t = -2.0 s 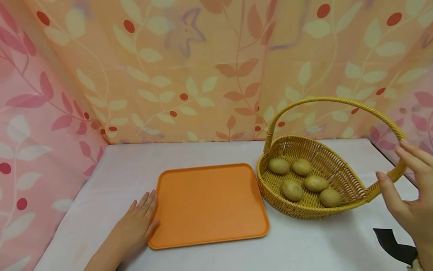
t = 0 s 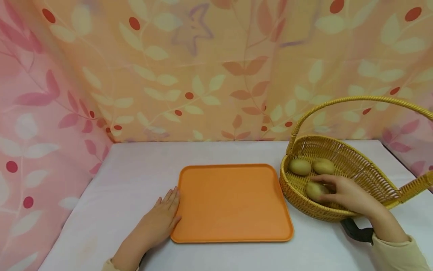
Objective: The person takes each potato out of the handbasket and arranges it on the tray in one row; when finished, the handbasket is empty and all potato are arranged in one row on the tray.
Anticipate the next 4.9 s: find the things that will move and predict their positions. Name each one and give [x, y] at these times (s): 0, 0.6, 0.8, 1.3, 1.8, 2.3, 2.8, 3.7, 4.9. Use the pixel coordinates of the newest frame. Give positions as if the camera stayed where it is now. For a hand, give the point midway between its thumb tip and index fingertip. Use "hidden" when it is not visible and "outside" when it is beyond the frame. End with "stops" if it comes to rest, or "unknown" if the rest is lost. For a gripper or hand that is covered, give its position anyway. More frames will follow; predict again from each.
yellow-brown potato: [316, 191] [317, 192] [316, 189] [309, 177] [283, 171] [246, 173] [216, 175] [189, 176] [186, 177]
right hand: [313, 190] [314, 191] [313, 188] [310, 177] [288, 170] [253, 172] [221, 176] [190, 177] [190, 176]

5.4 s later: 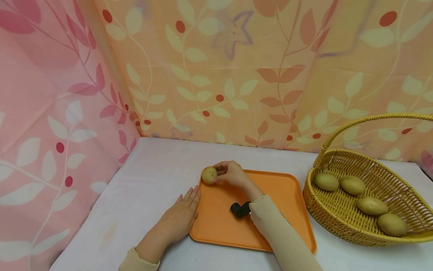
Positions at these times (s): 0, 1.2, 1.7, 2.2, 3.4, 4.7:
right hand: [210, 175] [232, 154] [268, 151] [305, 160] [335, 162] [329, 183]

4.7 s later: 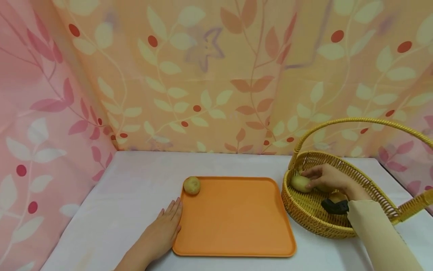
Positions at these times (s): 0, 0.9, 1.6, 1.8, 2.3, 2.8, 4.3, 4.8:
yellow-brown potato: [301, 183] [299, 188] [300, 181] [298, 178] [285, 177] [261, 178] [215, 184] [215, 183]
right hand: [304, 182] [300, 187] [302, 180] [300, 178] [287, 176] [263, 179] [215, 184] [218, 182]

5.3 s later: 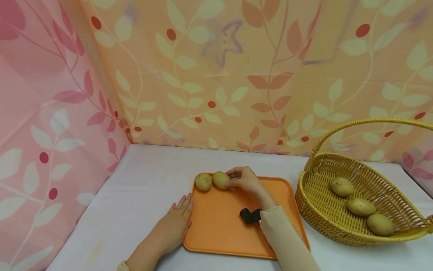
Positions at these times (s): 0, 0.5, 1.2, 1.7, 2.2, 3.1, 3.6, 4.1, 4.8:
right hand: [224, 180] [223, 180] [228, 177] [237, 175] [263, 179] [349, 193] [373, 200] [380, 208] [375, 212]

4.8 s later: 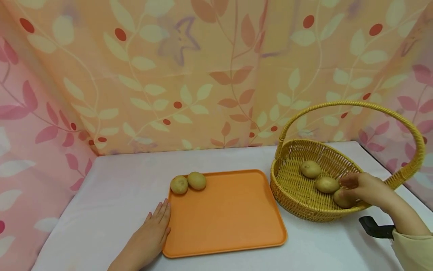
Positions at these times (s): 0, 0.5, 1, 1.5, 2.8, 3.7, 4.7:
yellow-brown potato: [344, 198] [332, 203] [328, 203] [326, 201] [302, 188] [270, 185] [235, 187]
right hand: [339, 190] [335, 201] [328, 204] [329, 202] [305, 188] [271, 185] [235, 187]

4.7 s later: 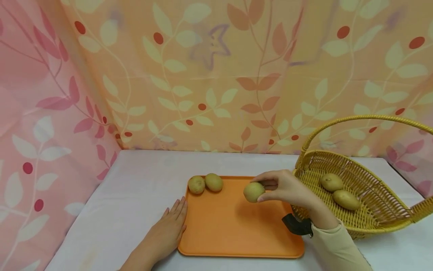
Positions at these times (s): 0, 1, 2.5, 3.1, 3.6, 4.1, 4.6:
yellow-brown potato: [254, 192] [238, 186] [230, 183] stops
right hand: [253, 192] [236, 186] [231, 184] [233, 182] [238, 177] [248, 176] [279, 179]

